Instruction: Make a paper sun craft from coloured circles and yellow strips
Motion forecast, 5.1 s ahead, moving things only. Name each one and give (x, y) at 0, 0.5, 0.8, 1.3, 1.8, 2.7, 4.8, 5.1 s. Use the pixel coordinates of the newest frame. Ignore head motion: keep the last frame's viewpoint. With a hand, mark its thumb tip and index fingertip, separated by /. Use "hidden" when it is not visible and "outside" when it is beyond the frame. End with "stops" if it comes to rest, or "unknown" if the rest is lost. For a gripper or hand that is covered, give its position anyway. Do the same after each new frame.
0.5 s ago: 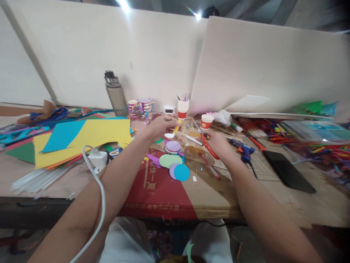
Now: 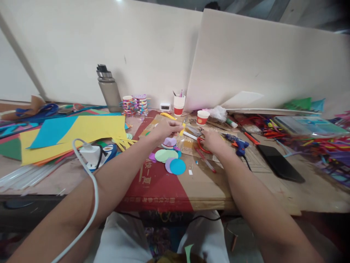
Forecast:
short yellow paper strip: (182, 130) (186, 127) (188, 131) (186, 144) (186, 144) stops
purple and blue layered paper disc: (170, 142) (170, 142) (170, 142) (171, 142) (172, 140) (181, 125) (175, 126) (175, 126)
blue hot glue gun: (239, 144) (239, 144) (239, 144) (239, 144) (239, 144) (239, 144) (247, 134) (249, 127)
left hand: (187, 129)/(178, 132) (191, 127)/(184, 130) (189, 127)/(184, 132) (170, 145)/(159, 143) (171, 143)/(166, 141) (183, 125)/(183, 121) (176, 129)/(177, 123) (175, 129)/(176, 124)
right hand: (202, 140)/(202, 137) (184, 130)/(187, 129) (186, 134)/(189, 134) (186, 145)/(186, 141) (177, 141)/(176, 137) (186, 128)/(192, 121) (237, 139)/(240, 141) (239, 137)/(243, 134)

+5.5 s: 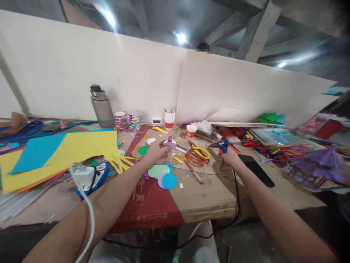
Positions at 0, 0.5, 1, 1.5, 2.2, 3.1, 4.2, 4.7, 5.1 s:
purple and blue layered paper disc: (170, 145) (169, 144) (165, 135) (168, 137) (168, 137) (168, 137) hidden (159, 130) (163, 132)
blue hot glue gun: (222, 145) (230, 137) (200, 131) (199, 138) (198, 139) (198, 139) hidden (218, 152) (218, 152)
left hand: (171, 147)/(171, 143) (170, 146)/(169, 141) (164, 138)/(165, 135) (167, 139)/(168, 137) stops
right hand: (222, 155)/(221, 149) (223, 145)/(226, 141) (196, 140)/(195, 139) (196, 147)/(194, 141) stops

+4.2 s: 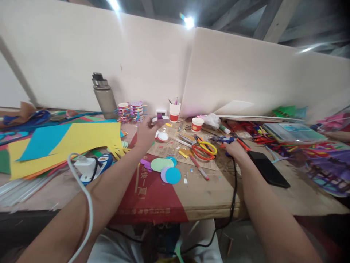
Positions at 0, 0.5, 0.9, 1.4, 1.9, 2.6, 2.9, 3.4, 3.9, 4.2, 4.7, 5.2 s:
short yellow paper strip: (183, 154) (183, 154) (181, 152) (181, 151) (185, 145) (190, 135) (187, 137) hidden hidden hidden (190, 138) (190, 136)
purple and blue layered paper disc: hidden (162, 122) (166, 125) (167, 128) (170, 131) (177, 139) (178, 140) (177, 139) (177, 140) (177, 140) (179, 143) (179, 144)

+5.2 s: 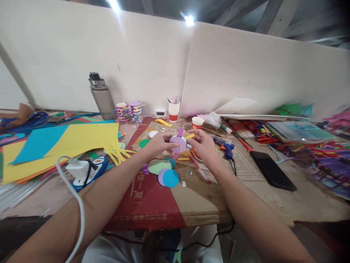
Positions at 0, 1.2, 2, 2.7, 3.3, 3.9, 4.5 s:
short yellow paper strip: (189, 137) (189, 136) (186, 134) (182, 129) (184, 129) (188, 134) (188, 133)
purple and blue layered paper disc: (178, 145) (178, 144) (176, 142) (171, 135) (173, 136) (176, 139) (177, 139)
left hand: (181, 147)/(179, 142) (182, 145)/(179, 142) (181, 144)/(178, 140) (176, 136)/(173, 135) (175, 137)/(175, 134) (179, 140)/(179, 138) (181, 141)/(178, 137)
right hand: (188, 139)/(187, 134) (185, 141)/(185, 138) (183, 141)/(185, 142) (203, 132)/(203, 129) (201, 139)/(202, 138) (180, 138)/(184, 139) (182, 138)/(184, 138)

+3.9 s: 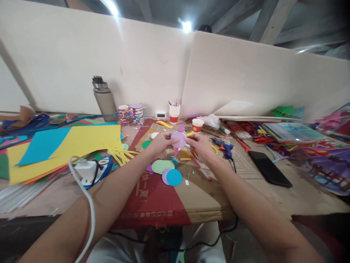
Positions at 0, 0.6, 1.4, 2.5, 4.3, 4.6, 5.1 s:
short yellow paper strip: (190, 134) (190, 134) (190, 134) (190, 134) (185, 134) (184, 132) (179, 129)
left hand: (182, 141)/(181, 139) (183, 141)/(180, 138) (182, 140)/(179, 138) (183, 141)/(180, 139) (170, 138)/(177, 137) (170, 140)/(177, 138) (171, 142)/(175, 138)

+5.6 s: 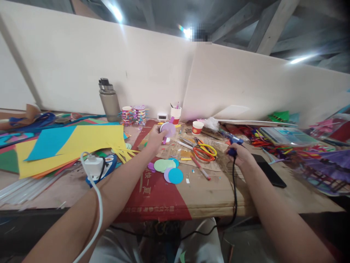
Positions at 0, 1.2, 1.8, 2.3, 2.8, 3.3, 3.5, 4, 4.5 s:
short yellow paper strip: (177, 126) (165, 124) (164, 124) (164, 124) (164, 124) hidden hidden hidden hidden
blue hot glue gun: (234, 141) (197, 135) (195, 136) (195, 137) (195, 137) (195, 137) (195, 137) (214, 132) (228, 145)
left hand: (169, 131)/(165, 128) (165, 134)/(169, 135) (166, 134)/(170, 136) (166, 134)/(170, 135) (166, 134)/(170, 136) (166, 134)/(171, 137) (166, 134)/(171, 138) (168, 130)/(168, 130) (171, 132)/(169, 130)
right hand: (227, 146)/(232, 146) (194, 144)/(192, 139) (192, 145)/(190, 137) (192, 145)/(191, 137) (193, 146)/(190, 137) (193, 146)/(191, 138) (194, 146)/(191, 138) (210, 139)/(208, 136) (223, 143)/(228, 145)

